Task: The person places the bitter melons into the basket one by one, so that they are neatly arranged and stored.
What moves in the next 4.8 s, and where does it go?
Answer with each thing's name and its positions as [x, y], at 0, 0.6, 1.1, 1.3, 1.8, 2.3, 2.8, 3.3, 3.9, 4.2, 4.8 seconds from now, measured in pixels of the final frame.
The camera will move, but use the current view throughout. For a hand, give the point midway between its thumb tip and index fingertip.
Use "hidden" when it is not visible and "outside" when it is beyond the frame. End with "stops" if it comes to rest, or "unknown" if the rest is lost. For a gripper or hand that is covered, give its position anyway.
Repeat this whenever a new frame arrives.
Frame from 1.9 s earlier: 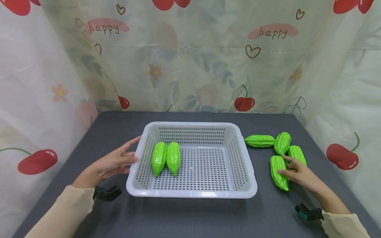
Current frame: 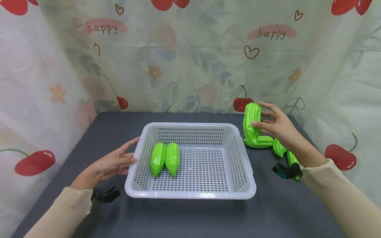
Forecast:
green bitter melon: [252, 124] [210, 129] [192, 141] [189, 148] [188, 156] stops
right hand: [252, 112] [212, 118] [193, 131] [189, 138] [187, 146] [185, 148] stops

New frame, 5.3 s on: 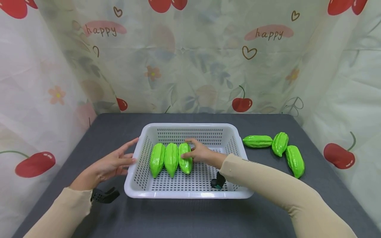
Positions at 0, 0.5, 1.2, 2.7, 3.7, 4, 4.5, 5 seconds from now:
right hand: [184, 147] [188, 142] [202, 129] [299, 124] [297, 142] [294, 145] [292, 149] [291, 151]

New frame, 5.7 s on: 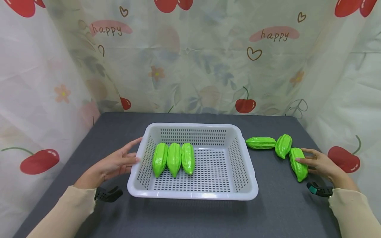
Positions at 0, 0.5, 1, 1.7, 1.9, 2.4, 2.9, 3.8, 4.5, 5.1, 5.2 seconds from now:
green bitter melon: [298, 164] [303, 160] [304, 147] [281, 124] [271, 119] [237, 122] [215, 129] [201, 153] [201, 157] [202, 160] [202, 160]
right hand: [295, 153] [300, 149] [302, 135] [281, 115] [272, 111] [239, 110] [216, 118] [199, 141] [199, 145] stops

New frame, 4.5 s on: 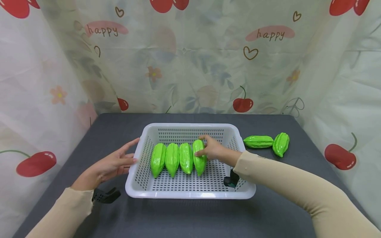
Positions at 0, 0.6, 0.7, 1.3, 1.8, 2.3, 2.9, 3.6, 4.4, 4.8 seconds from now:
right hand: [197, 145] [197, 148] [197, 148] [197, 149] [197, 148] [197, 148] [196, 148] [200, 138] [235, 105] [262, 105]

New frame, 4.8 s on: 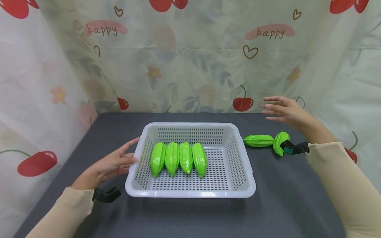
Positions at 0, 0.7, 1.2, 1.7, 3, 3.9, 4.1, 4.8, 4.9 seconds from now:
green bitter melon: [281, 143] [281, 143] [281, 143] [280, 143] [281, 143] [283, 138] [283, 134] [275, 121] [272, 120]
right hand: [262, 104] [285, 117] [285, 126] [283, 130] [280, 134] [282, 128] [282, 124] [273, 111] [270, 109]

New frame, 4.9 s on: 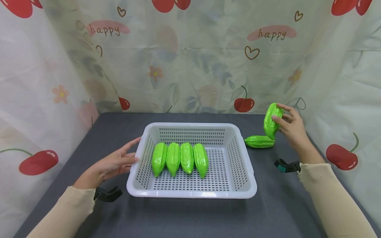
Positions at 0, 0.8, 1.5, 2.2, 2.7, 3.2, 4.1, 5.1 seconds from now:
green bitter melon: [273, 120] [248, 126] [228, 139] [219, 148] [215, 152] [214, 155] [215, 156] [216, 161]
right hand: [271, 110] [250, 117] [229, 131] [217, 140] [213, 143] [211, 146] [211, 150] [212, 154]

